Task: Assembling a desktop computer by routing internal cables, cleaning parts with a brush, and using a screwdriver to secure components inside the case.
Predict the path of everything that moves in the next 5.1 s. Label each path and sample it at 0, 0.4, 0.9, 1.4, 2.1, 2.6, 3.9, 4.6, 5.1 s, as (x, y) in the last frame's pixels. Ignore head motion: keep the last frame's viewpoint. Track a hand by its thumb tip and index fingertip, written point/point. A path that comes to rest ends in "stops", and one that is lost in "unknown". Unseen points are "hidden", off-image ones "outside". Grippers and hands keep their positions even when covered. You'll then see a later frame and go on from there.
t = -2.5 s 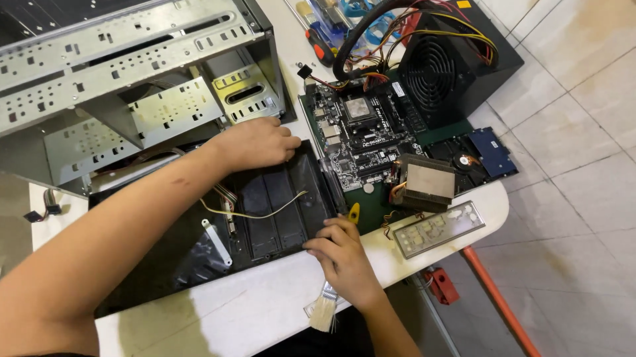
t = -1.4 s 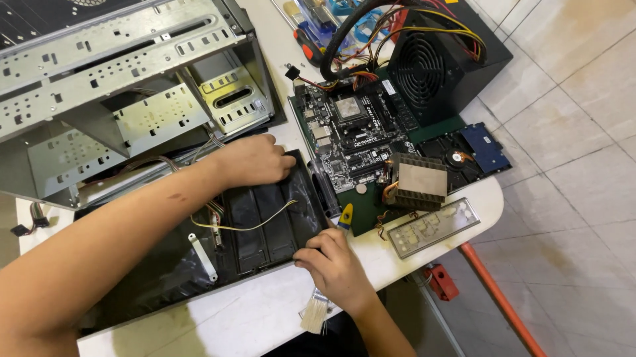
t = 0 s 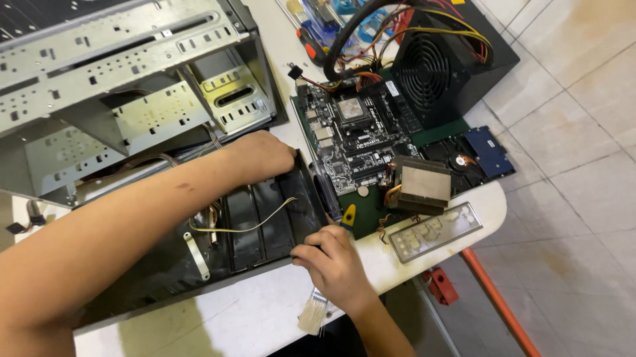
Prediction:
black plastic computer front panel with wires: (199, 238) (190, 234) (211, 222) (195, 221) (198, 230) (190, 224) (207, 221) stops
left hand: (264, 161)/(269, 167) (265, 165)/(264, 166) (272, 154)/(274, 146) (257, 137)/(267, 125) (260, 142)/(260, 131) (262, 145)/(262, 147) (266, 130)/(262, 135) (268, 129)/(266, 132) (279, 131)/(277, 136)
right hand: (294, 254)/(295, 251) (298, 223)/(287, 223) (304, 217)/(294, 217) (296, 224)/(289, 234) (292, 231)/(293, 241) (294, 237)/(324, 219) (299, 168)/(290, 152) (305, 170)/(295, 158) (306, 170)/(296, 156)

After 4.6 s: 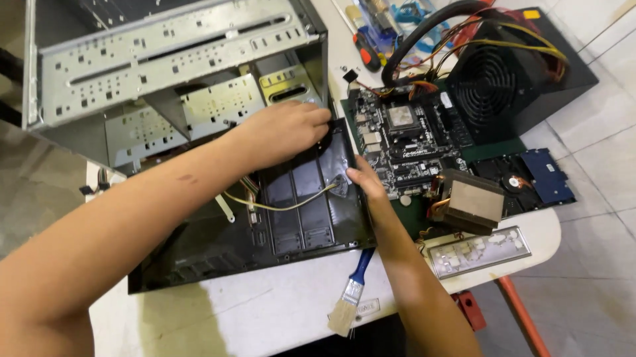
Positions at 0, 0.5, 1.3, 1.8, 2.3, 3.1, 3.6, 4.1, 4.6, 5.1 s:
black plastic computer front panel with wires: (243, 206) (245, 207) (246, 220) (261, 212) (260, 211) (268, 209) (269, 208) stops
left hand: (315, 130)/(313, 133) (325, 132)/(322, 137) (334, 155)/(335, 152) (335, 151)/(337, 153) (331, 152)/(332, 150) (343, 159)/(339, 154) (335, 161)/(331, 156) (328, 150)/(329, 152) (328, 148)/(331, 152) (333, 154)/(331, 153)
right hand: (348, 174)/(338, 161) (347, 173)/(337, 159) (356, 166)/(335, 159) (359, 175)/(339, 167) (364, 169)/(347, 166) (362, 170)/(350, 161) (361, 173)/(350, 159) (358, 172)/(348, 157) (359, 175)/(351, 160) (358, 179)/(352, 165)

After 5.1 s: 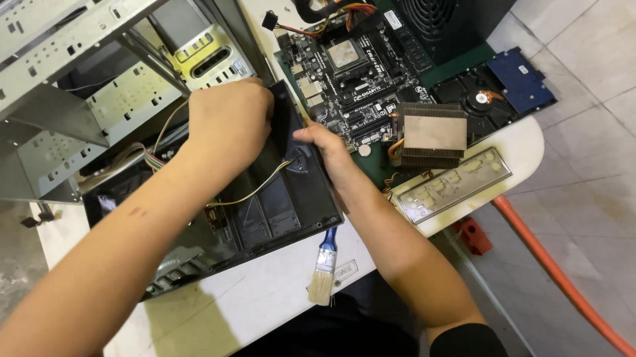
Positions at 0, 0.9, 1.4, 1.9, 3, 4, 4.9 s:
black plastic computer front panel with wires: (209, 193) (215, 196) (218, 197) (221, 195) (222, 186) (210, 199) (212, 204)
left hand: (259, 118)/(258, 117) (260, 119)/(263, 116) (262, 113)/(271, 123) (259, 114)/(267, 126) (260, 113)/(257, 108) (267, 113)/(252, 116) (263, 127)/(257, 103)
right hand: (298, 138)/(289, 124) (294, 136)/(290, 117) (300, 135)/(289, 116) (310, 134)/(311, 141) (298, 133)/(286, 126) (297, 129)/(287, 115) (313, 121)/(308, 118)

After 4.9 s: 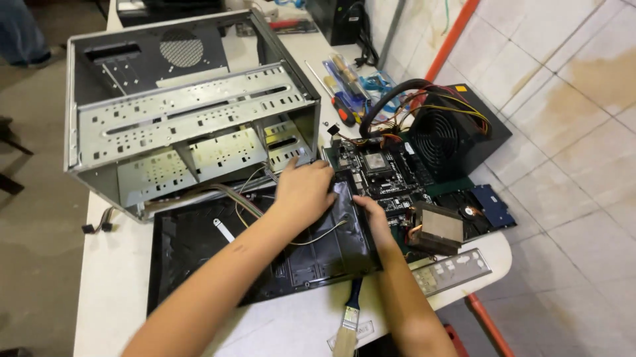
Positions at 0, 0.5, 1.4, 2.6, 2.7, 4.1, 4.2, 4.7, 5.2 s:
black plastic computer front panel with wires: (260, 246) (249, 262) (260, 256) (262, 258) (263, 256) (245, 262) (242, 262) (235, 264) (219, 254)
left hand: (327, 194)/(327, 177) (159, 253)/(155, 232) (131, 253)/(139, 248) (134, 250)/(143, 245) (136, 250)/(143, 245) (169, 269)/(166, 260) (168, 269)/(167, 261) (233, 217)/(229, 196) (338, 106)/(340, 110)
right hand: (353, 200)/(346, 197) (332, 206)/(332, 195) (321, 200)/(328, 192) (322, 195)/(330, 192) (322, 195)/(328, 193) (312, 191)/(310, 173) (317, 192)/(313, 177) (326, 207)/(322, 189) (328, 218)/(320, 207)

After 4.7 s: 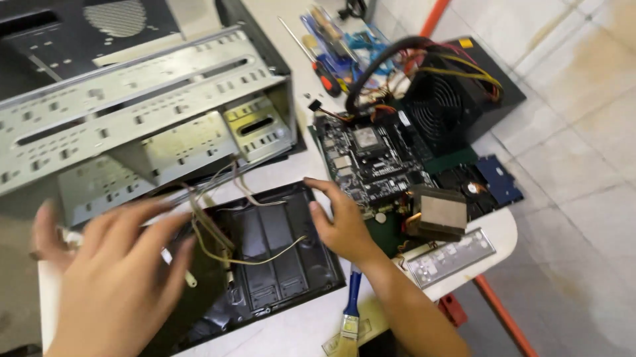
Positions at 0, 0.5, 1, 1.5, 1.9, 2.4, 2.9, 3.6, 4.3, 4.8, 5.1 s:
black plastic computer front panel with wires: (219, 268) (210, 256) stops
left hand: (194, 240)/(186, 215) (319, 75)/(322, 79) (319, 92)/(312, 90) (314, 92)/(311, 91) (304, 95)/(302, 90) (308, 97)/(300, 92) (312, 100)/(313, 95) (309, 82)/(317, 78) (360, 221)/(370, 221) (349, 213)/(375, 223) (318, 211)/(350, 212)
right hand: (311, 204)/(305, 182) (315, 216)/(304, 203) (316, 213)/(315, 208) (305, 225)/(297, 208) (299, 225)/(291, 204) (305, 218)/(296, 202) (309, 218)/(304, 210) (313, 219)/(301, 212) (343, 355)/(332, 351) (378, 336)/(365, 331) (392, 328)/(383, 320)

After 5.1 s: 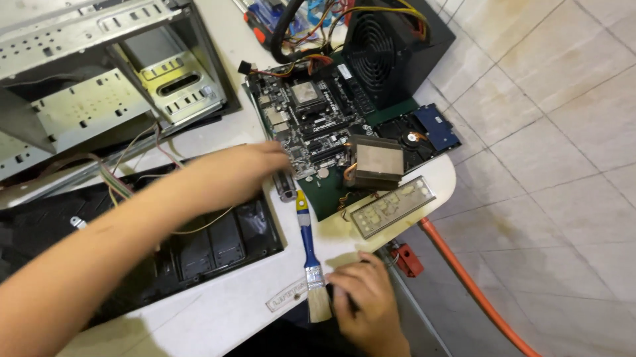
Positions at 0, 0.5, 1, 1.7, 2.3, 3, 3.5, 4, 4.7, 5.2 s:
left hand: (252, 175)/(288, 174) (52, 251)/(59, 234) (86, 254)/(102, 235) (131, 226)/(133, 206) (135, 228)/(134, 210) (133, 232)/(134, 215) stops
right hand: (336, 286)/(327, 279) (286, 236)/(272, 226) (148, 187)/(125, 190) (160, 183)/(158, 177) (164, 175)/(160, 174) (123, 187)/(128, 190) (159, 197)/(157, 193) (165, 201)/(163, 194) (163, 198)/(139, 190) (176, 201)/(167, 196)

